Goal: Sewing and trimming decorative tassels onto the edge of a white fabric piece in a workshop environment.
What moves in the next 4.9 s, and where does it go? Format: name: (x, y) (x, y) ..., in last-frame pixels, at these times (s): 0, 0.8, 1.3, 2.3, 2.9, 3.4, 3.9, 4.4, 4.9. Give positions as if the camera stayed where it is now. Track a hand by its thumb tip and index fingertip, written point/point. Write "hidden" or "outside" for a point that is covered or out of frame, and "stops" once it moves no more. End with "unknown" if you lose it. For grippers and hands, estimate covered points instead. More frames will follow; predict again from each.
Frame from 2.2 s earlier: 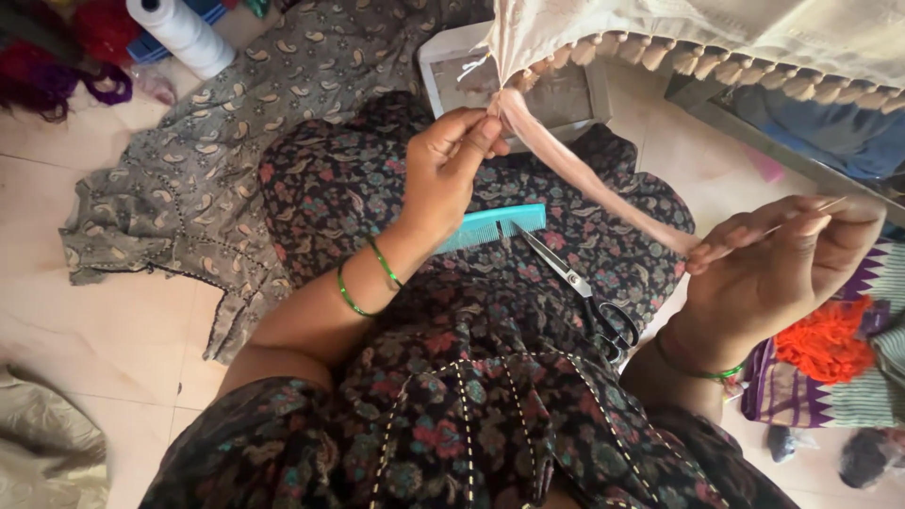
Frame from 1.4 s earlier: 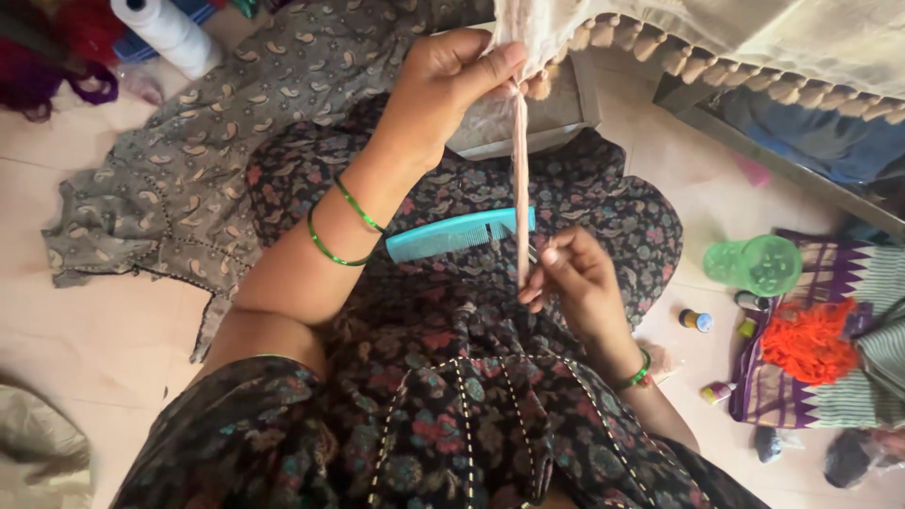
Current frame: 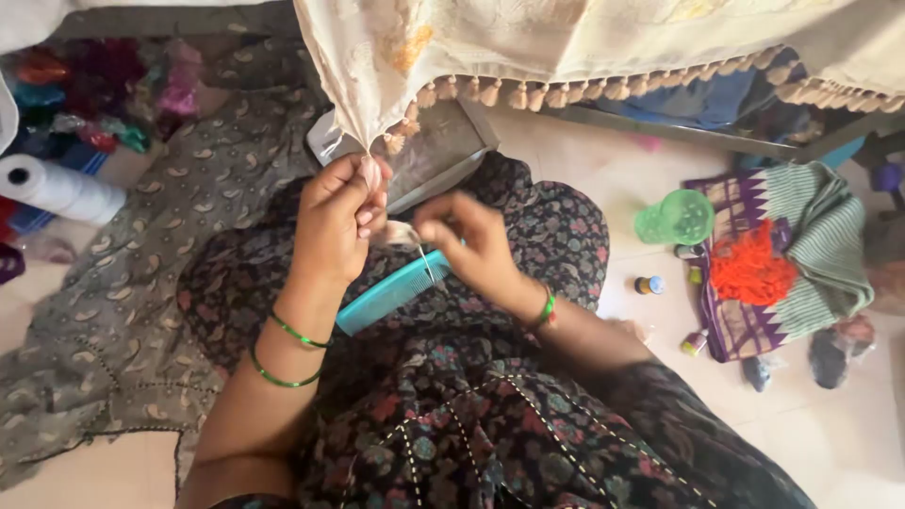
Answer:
turquoise plastic comb: (393, 293) (393, 293) (393, 293) (399, 283) (417, 188) (416, 161) (429, 199) (416, 182) (414, 168)
white fabric with tassel border: (552, 40) (564, 34) (569, 33) (541, 50) (554, 38) (523, 60) stops
pinkish-beige tassel thread bundle: (392, 230) (391, 166) (391, 159) (358, 166) (366, 168) (362, 199) (362, 195) (360, 179) (351, 174)
sewing needle with thread: (427, 266) (385, 214) (385, 214) hidden hidden hidden hidden hidden hidden
left hand: (368, 164)/(383, 177) (380, 146)/(396, 149) (387, 164)/(380, 153) (356, 124)/(376, 133) (362, 133)/(375, 147) (369, 141)/(383, 154) (371, 148)/(386, 157) (369, 145)/(384, 149) (371, 144)/(376, 155)
right hand: (420, 227)/(416, 222) (392, 174)/(393, 170) (394, 133)/(386, 154) (427, 298)/(412, 281) (422, 188)/(396, 179) (441, 174)/(409, 165) (448, 176)/(419, 179) (438, 169)/(406, 171) (434, 165)/(402, 164)

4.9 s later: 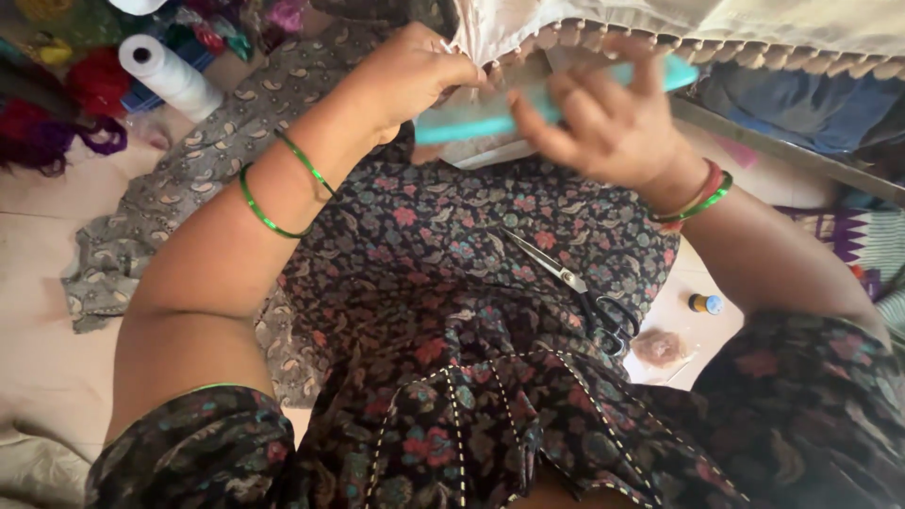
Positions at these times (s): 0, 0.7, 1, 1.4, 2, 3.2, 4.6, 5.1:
turquoise plastic comb: (544, 107) (472, 240) (450, 208) stops
white fabric with tassel border: (672, 17) (676, 10) (666, 6) (670, 13) (657, 22) outside outside outside
pinkish-beige tassel thread bundle: (450, 113) (444, 158) (469, 122) (479, 124) (474, 125) (479, 104) (469, 134) (467, 131)
left hand: (478, 84)/(479, 98) (477, 84)/(485, 102) (467, 118)/(473, 118) (460, 108)/(457, 92) (469, 96)/(489, 94) (478, 100)/(487, 98) (472, 101)/(478, 99) (484, 97)/(491, 97)
right hand: (544, 118)/(515, 108) (474, 253)/(464, 227) (501, 116)/(500, 107) (490, 115)/(469, 127) (468, 129)/(472, 115) (486, 124)/(492, 112) (590, 48)/(601, 38) outside

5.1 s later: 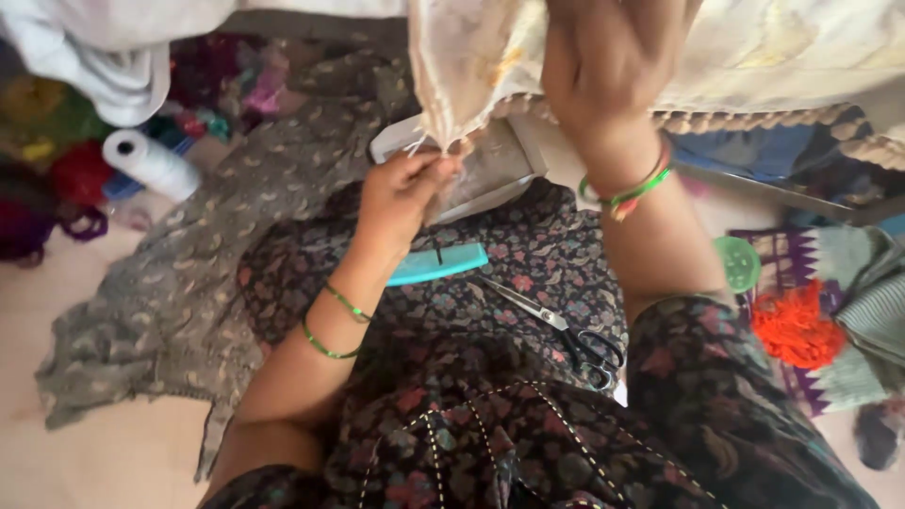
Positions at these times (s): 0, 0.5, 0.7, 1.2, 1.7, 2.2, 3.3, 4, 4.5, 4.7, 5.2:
white fabric with tassel border: (693, 49) (660, 51) (643, 51) (632, 60) (617, 68) (599, 81) (580, 91) (635, 59) (637, 60) (636, 69) (628, 75)
pinkish-beige tassel thread bundle: (437, 195) (444, 195) (448, 193) (428, 160) (450, 171) (451, 181) (440, 176) (425, 191) (401, 194) (405, 193) (410, 183)
sewing needle with thread: (453, 213) (446, 201) (464, 209) (751, 166) (549, 171) (448, 207) (448, 216) hidden hidden hidden hidden
left hand: (448, 165)/(455, 164) (451, 163)/(463, 168) (438, 155)/(450, 159) (409, 140)/(419, 140) (440, 151)/(452, 154) (448, 155)/(462, 159) (432, 154)/(448, 159) (424, 155)/(431, 162) (419, 162)/(429, 171) (411, 155)/(421, 147) (422, 156)/(422, 159)
right hand: (568, 2)/outside (466, 231)/(454, 223) (473, 229)/(478, 210) (825, 161)/(813, 166) (581, 173)/(576, 160) (452, 207)/(482, 185) (442, 221)/(461, 186) (477, 197)/(476, 190) (420, 135)/(418, 117) (396, 134)/(393, 118) (428, 140)/(429, 123)

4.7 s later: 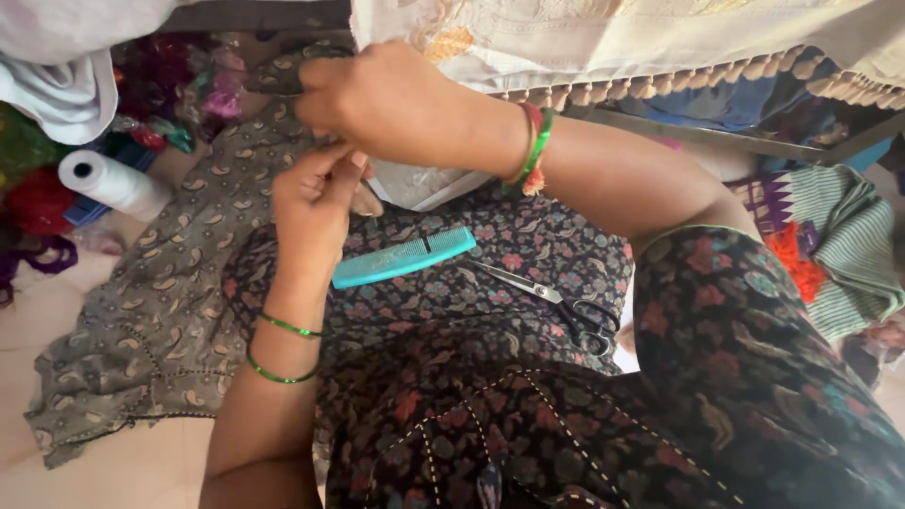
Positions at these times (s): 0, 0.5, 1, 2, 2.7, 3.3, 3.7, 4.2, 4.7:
white fabric with tassel border: (587, 40) (580, 47) (575, 42) (581, 41) (570, 45) (576, 45) (588, 41) (565, 41) (568, 41)
pinkish-beige tassel thread bundle: (362, 198) (367, 185) (368, 191) (363, 201) (363, 197) (360, 179) (368, 194) (377, 211) (382, 166)
left hand: (363, 157)/(373, 147) (376, 156)/(376, 159) (368, 153)/(368, 145) (365, 158)/(369, 159) (363, 152)/(366, 151) (369, 161)/(363, 146) (367, 156)/(367, 143) (379, 155)/(372, 157) (395, 170)/(383, 178)
right hand: (341, 138)/(334, 121) (374, 142)/(372, 123) (429, 188)/(405, 182) (388, 191)/(384, 174) (373, 154)/(365, 134) (401, 171)/(376, 160) (363, 127)/(367, 120) (388, 140)/(392, 137) (391, 145)/(390, 149)

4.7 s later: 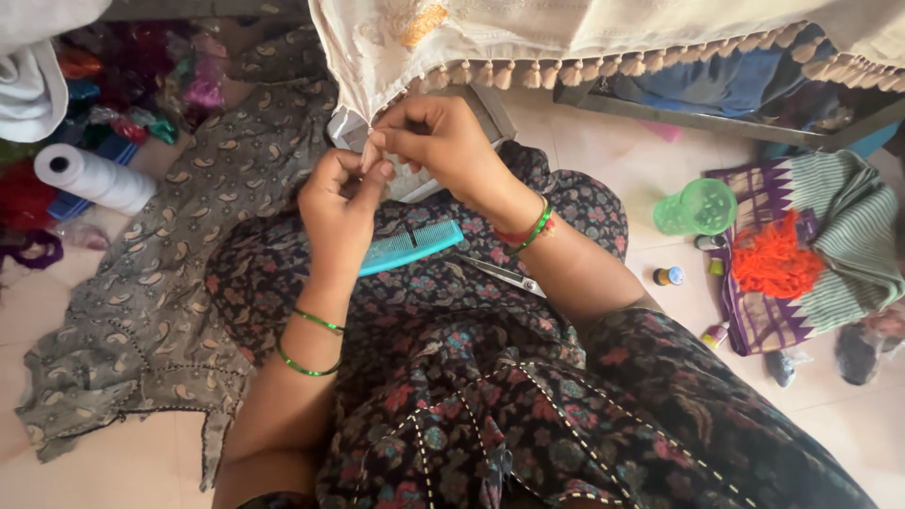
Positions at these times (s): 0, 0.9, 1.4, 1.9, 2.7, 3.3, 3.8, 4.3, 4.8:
white fabric with tassel border: (559, 28) (551, 38) (546, 45) (546, 32) (555, 26) (552, 28) (544, 32) (536, 44) (529, 45)
pinkish-beige tassel thread bundle: (371, 158) (378, 186) (362, 176) (368, 173) (378, 164) (376, 186) (383, 183) (372, 153) (371, 175)
left hand: (384, 163)/(372, 171) (276, 133)/(290, 136) (356, 136)/(364, 158) (363, 149)/(353, 148) (384, 156)/(378, 148) (356, 146)/(351, 151) (357, 154)/(352, 154) (392, 171)/(382, 160) (355, 161)/(359, 129)
right hand: (379, 137)/(378, 141) (381, 142)/(382, 146) (382, 139)/(386, 141) (378, 139)/(378, 136) (401, 145)/(383, 133) (377, 151)/(353, 132) (381, 136)/(375, 132) (387, 154)/(389, 150) (390, 155)/(390, 147)

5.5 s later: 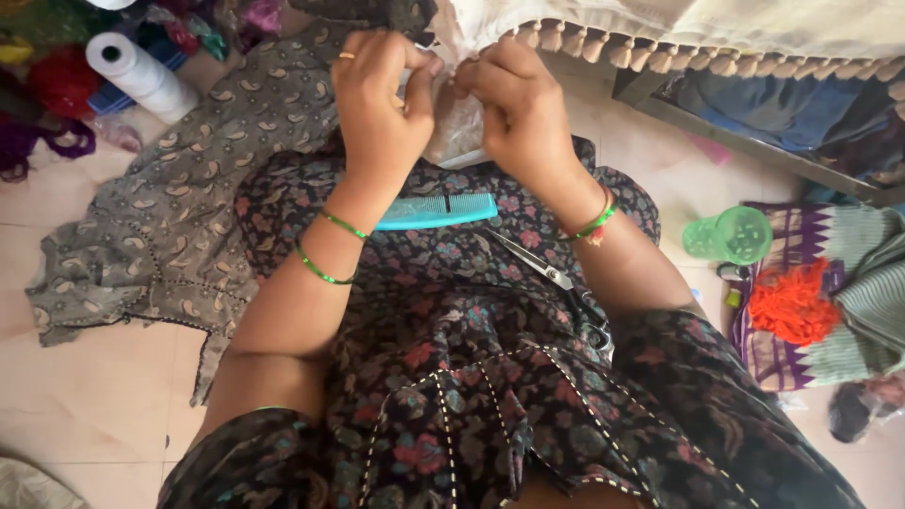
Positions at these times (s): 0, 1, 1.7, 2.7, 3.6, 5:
black-handled scissors: (559, 279) (559, 279) (559, 279) (559, 279) (559, 279) (554, 208)
white fabric with tassel border: (658, 23) (672, 14) (675, 22) (657, 22) (679, 5) outside
pinkish-beige tassel thread bundle: (443, 120) (451, 109) (458, 98) (464, 111) (454, 98) (410, 50)
left hand: (427, 64)/(415, 76) (448, 92)/(446, 88) (462, 90)/(449, 83) (469, 107)/(461, 102) (445, 107)/(443, 108) (400, 64)/(385, 68)
right hand: (491, 97)/(462, 89) (468, 88)/(467, 59) (486, 94)/(482, 74) (482, 117)/(486, 95) (484, 132)/(479, 123) (567, 280)/(574, 267)

